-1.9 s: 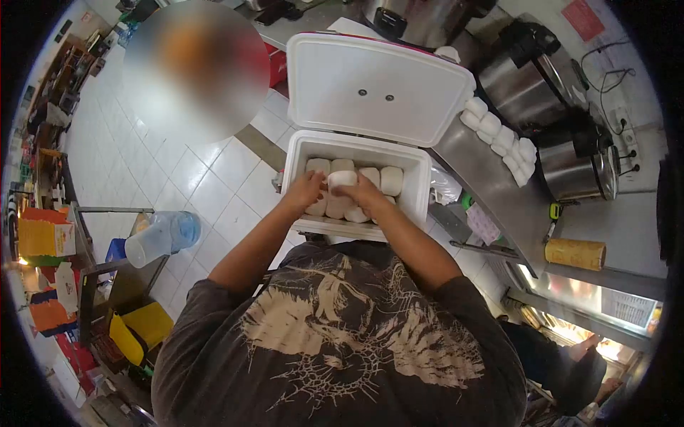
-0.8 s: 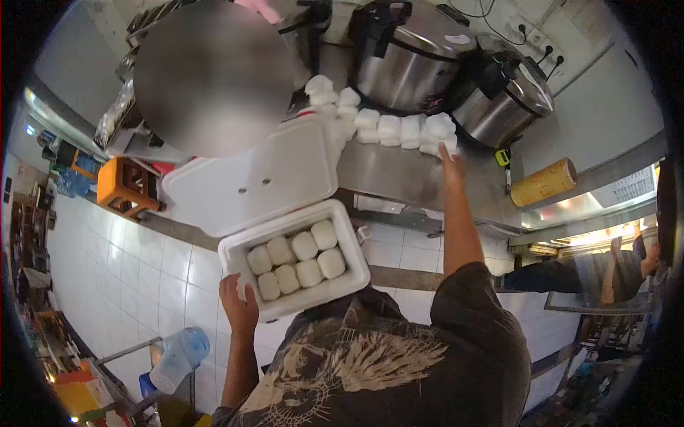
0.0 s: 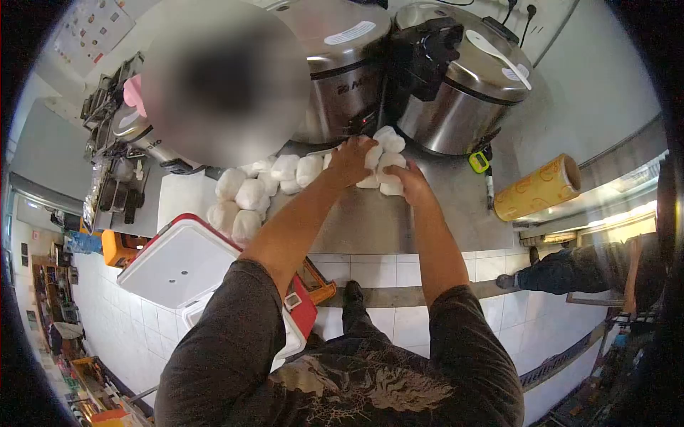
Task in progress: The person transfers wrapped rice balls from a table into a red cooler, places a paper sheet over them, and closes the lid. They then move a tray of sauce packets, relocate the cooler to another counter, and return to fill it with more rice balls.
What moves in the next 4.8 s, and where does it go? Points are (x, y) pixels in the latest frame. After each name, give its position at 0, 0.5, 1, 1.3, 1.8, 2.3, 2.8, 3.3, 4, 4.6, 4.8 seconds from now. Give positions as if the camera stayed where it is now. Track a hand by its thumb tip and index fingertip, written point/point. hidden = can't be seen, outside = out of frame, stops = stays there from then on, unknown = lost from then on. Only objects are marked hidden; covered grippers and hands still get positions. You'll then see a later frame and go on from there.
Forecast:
white wrapped rice ball: (371, 159) (378, 161) (391, 176) (348, 184) (226, 307) (222, 311) (215, 317) stops
white wrapped rice ball: (391, 173) (399, 179) (407, 200) (401, 200) (246, 308) (248, 301) (263, 296) stops
white wrapped rice ball: hidden hidden hidden hidden (371, 194) (371, 194) (371, 194) (371, 194) (376, 182) (269, 303) (221, 331)
left hand: (372, 172)/(370, 140) (388, 171)/(370, 146) (400, 193)/(385, 162) (358, 211)/(335, 172) (229, 317)/(217, 302) (227, 318)/(213, 308) (217, 319)/(204, 313) (226, 324)/(221, 315) (254, 317)/(246, 312) (271, 304)/(269, 290) (220, 330)/(219, 321)
right hand: (385, 168)/(393, 162) (397, 182)/(396, 173) (409, 204)/(407, 191) (395, 215)/(396, 194) (238, 322)/(241, 301) (240, 312)/(242, 294) (255, 305)/(259, 289) (263, 315)/(260, 307) (360, 191)/(379, 171) (375, 154)/(379, 131) (386, 150)/(385, 130)

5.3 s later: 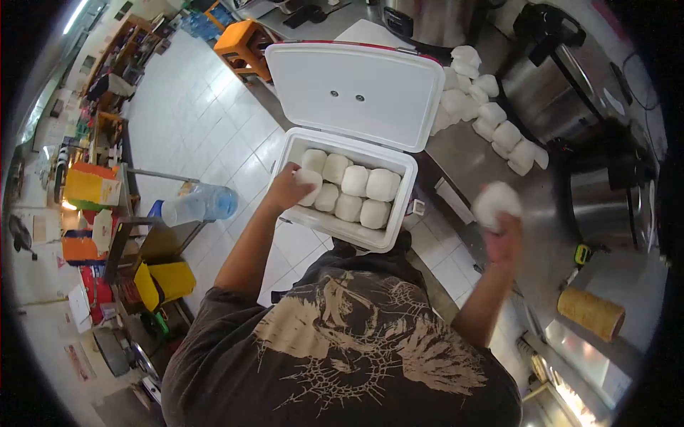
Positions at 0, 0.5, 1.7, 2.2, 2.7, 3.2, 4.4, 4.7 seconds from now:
white wrapped rice ball: (497, 206) (330, 199) stops
white wrapped rice ball: (523, 157) (523, 157) (516, 190) (363, 203) (374, 215) (384, 218) (377, 215) (377, 215)
white wrapped rice ball: (507, 138) (507, 138) (507, 138) (507, 138) hidden hidden (505, 148) (481, 177)
left hand: (312, 188)/(297, 170) (309, 188)/(306, 178) (326, 198)/(326, 188) (346, 189)/(347, 184) (347, 211)/(354, 191) (355, 208)/(359, 200) (351, 212)/(354, 202) (400, 201)/(398, 185)
right hand: (504, 215)/(499, 197) (331, 198)/(343, 188) (509, 188)/(519, 176) (353, 208)/(375, 186) (374, 217)/(378, 202) (386, 216)/(379, 201) (501, 141)/(513, 139) (486, 181)/(486, 166)

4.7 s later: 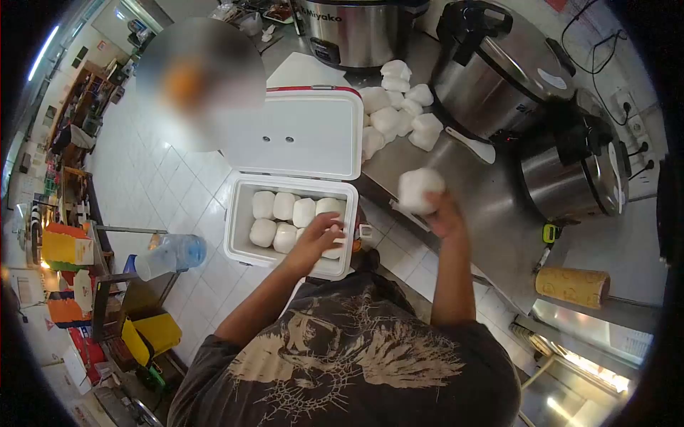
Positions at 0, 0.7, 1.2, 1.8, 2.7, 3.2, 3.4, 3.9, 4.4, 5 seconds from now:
white wrapped rice ball: (420, 190) (261, 245) (301, 207) (279, 201) (281, 205) stops
white wrapped rice ball: (425, 130) (424, 133) (448, 175) (316, 209) (258, 197) stops
white wrapped rice ball: hidden hidden hidden hidden hidden hidden (384, 121) (386, 121) (361, 188) (317, 229)
left hand: (340, 232)/(338, 215) (255, 244)/(259, 225) (307, 213)/(296, 196) (284, 202)/(272, 189) (241, 217)/(246, 213) (274, 228)/(271, 209) (272, 237)/(266, 219) (283, 251)/(277, 236) (305, 216)/(317, 205) (323, 231)/(317, 221)
right hand: (424, 193)/(424, 177) (413, 122)/(433, 118) (439, 167)/(465, 160) (305, 224)/(310, 194) (247, 210)/(256, 185) (383, 149)/(406, 149) (387, 106)/(413, 124) (385, 112)/(413, 127) (364, 178)/(366, 170) (364, 130)/(364, 139)

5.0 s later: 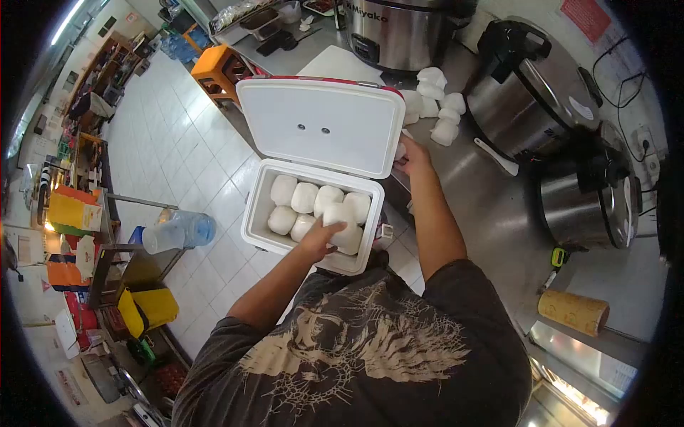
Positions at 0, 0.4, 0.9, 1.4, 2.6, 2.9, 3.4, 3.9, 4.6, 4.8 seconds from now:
white wrapped rice ball: (341, 223) (345, 228) (321, 226) (322, 232) hidden hidden (321, 231) stops
white wrapped rice ball: (401, 147) (418, 158) (440, 172) (446, 211) (303, 231) (314, 233) (320, 213) (268, 219) (275, 216) (275, 216)
white wrapped rice ball: hidden hidden (429, 173) (432, 209) (290, 228) (289, 216) (296, 228) (297, 225) stops
white wrapped rice ball: hidden hidden hidden (418, 154) (418, 154) (418, 154) (418, 154) (418, 154) (427, 152) (417, 190)
left hand: (346, 226)/(340, 215) (350, 235)/(348, 220) (326, 233)/(316, 222) (324, 246)/(312, 233) (290, 222)/(298, 224) (285, 209)/(292, 209) (292, 225)/(290, 220) (254, 215)/(256, 205) (308, 233)/(312, 221) (359, 233)/(356, 203)
right hand: (397, 132)/(395, 141) (385, 126)/(381, 130) (451, 167)/(446, 161) (457, 211)/(453, 202) (301, 228)/(311, 218) (325, 228)/(332, 218) (314, 217)/(329, 202) (275, 222)/(283, 207) (425, 162)/(433, 144) (418, 199)/(420, 183)

